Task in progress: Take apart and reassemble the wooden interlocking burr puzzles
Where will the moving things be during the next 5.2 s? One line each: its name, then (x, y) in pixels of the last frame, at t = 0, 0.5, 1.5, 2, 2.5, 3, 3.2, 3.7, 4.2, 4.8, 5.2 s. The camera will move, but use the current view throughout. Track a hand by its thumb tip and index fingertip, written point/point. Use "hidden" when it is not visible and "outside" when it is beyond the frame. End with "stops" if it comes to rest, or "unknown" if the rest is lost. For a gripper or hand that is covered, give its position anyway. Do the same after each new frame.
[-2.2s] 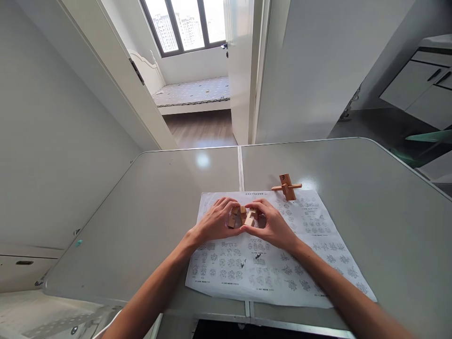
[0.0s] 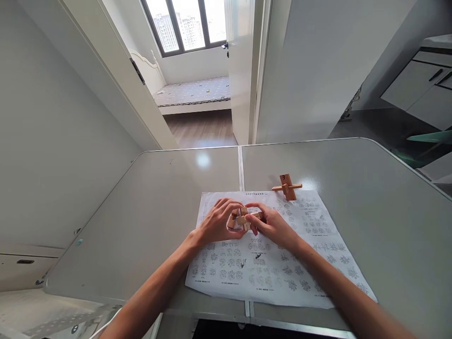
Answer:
left hand: (243, 228)/(244, 213) (244, 228)/(244, 212) (244, 227)/(243, 211) (244, 228)/(244, 212) (243, 227)/(243, 210) (244, 226)/(243, 209) (244, 226)/(243, 208) (246, 230)/(244, 211) (247, 230)/(245, 211) (245, 221)/(245, 209) (243, 217)/(245, 213)
right hand: (245, 216)/(243, 210) (246, 215)/(246, 208) (248, 215)/(243, 207) (248, 214)/(249, 211) (249, 213)/(249, 211) (250, 212)/(250, 212) (250, 213)/(251, 213) (249, 215)/(250, 219) (250, 214)/(253, 220) (250, 215)/(254, 220) (248, 217)/(252, 226)

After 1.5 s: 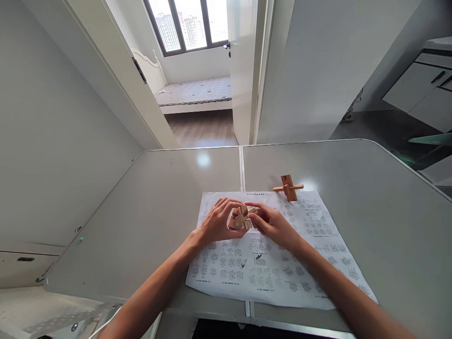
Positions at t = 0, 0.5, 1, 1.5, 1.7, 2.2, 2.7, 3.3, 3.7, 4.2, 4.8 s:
left hand: (245, 227)/(244, 211) (244, 228)/(244, 212) (244, 227)/(244, 210) (245, 226)/(244, 209) (245, 226)/(244, 208) (246, 230)/(245, 211) (247, 230)/(246, 211) (246, 220)/(246, 209) (244, 217)/(246, 213) (245, 217)/(245, 214) (255, 239)/(249, 214)
right hand: (249, 215)/(244, 207) (249, 214)/(250, 211) (250, 212)/(249, 211) (251, 211)/(251, 212) (251, 213)/(251, 213) (250, 215)/(251, 219) (251, 214)/(254, 220) (251, 215)/(255, 220) (249, 217)/(252, 226) stops

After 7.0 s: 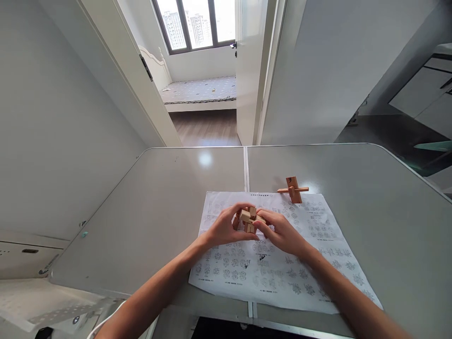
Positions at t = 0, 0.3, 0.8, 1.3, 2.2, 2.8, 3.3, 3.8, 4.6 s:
light wooden burr puzzle: (250, 219) (251, 220) (250, 223) (248, 228) (231, 194) (228, 191) (233, 192) (238, 196) (248, 208)
notched light wooden puzzle piece: (237, 222) (237, 222) (237, 222) (237, 222) (237, 222) (237, 222) (237, 218) (253, 213) (258, 215)
left hand: (260, 241)/(255, 209) (260, 239)/(255, 211) (248, 214)/(255, 216) (250, 217)/(256, 219) (235, 198)/(234, 190) (232, 194)/(231, 188) (240, 199)/(233, 188) (248, 209)/(239, 190) (257, 224)/(248, 198)
right hand: (255, 221)/(260, 234) (254, 221)/(259, 235) (255, 220)/(256, 236) (255, 221)/(254, 235) (250, 220)/(253, 227) (247, 228)/(242, 214) (242, 238)/(234, 220) (249, 223)/(251, 206) (258, 220)/(247, 207)

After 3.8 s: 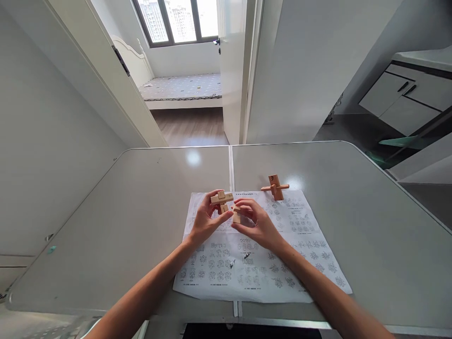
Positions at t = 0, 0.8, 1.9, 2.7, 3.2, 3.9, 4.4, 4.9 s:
light wooden burr puzzle: (222, 200) (232, 211) (236, 215) (232, 217) (290, 204) (296, 198) stops
left hand: (232, 212)/(223, 192) (241, 226)/(232, 201) (244, 235)/(238, 206) (242, 235)/(237, 205) (234, 216)/(236, 209) (232, 216)/(236, 215) (232, 216)/(236, 216) (215, 199)/(219, 200)
right hand: (233, 225)/(235, 208) (241, 223)/(231, 210) (241, 217)/(238, 215) (239, 212)/(252, 232) (290, 206)/(292, 219) (297, 198)/(299, 205) (291, 199)/(289, 213) (258, 208)/(263, 224)

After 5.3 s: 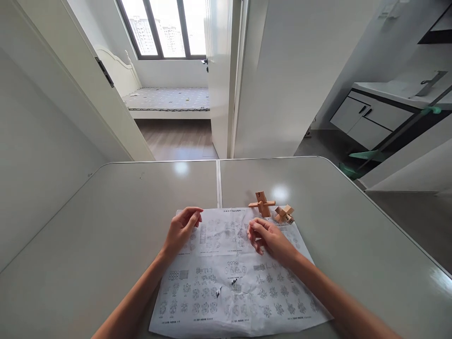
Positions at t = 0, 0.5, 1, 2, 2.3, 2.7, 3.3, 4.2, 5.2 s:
brown wooden cross puzzle: (262, 204) (262, 200) (241, 187) (225, 198) (224, 208) (225, 210) stops
left hand: (200, 214)/(203, 215) (201, 209)/(204, 212) (220, 178)/(224, 183) (214, 184)/(225, 187) (218, 196)/(227, 197) (220, 195)/(228, 196) (221, 198)/(228, 199) (228, 209)/(232, 197) (234, 212)/(232, 200)
right hand: (250, 221)/(253, 235) (259, 197)/(250, 205) (233, 185)/(227, 200) (217, 198)/(225, 213) (220, 212)/(228, 226) (220, 215)/(228, 225) (221, 216)/(227, 227) (220, 214)/(230, 228) (226, 215)/(232, 229)

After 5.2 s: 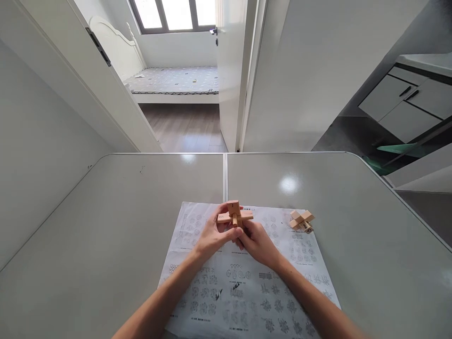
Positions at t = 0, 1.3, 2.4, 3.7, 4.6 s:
left hand: (243, 229)/(240, 208) (236, 226)/(238, 205) (236, 227)/(235, 203) (239, 235)/(238, 201) (251, 241)/(238, 203)
right hand: (233, 226)/(238, 242) (237, 227)/(239, 237) (239, 227)/(243, 240) (241, 225)/(246, 239) (252, 215)/(251, 236)

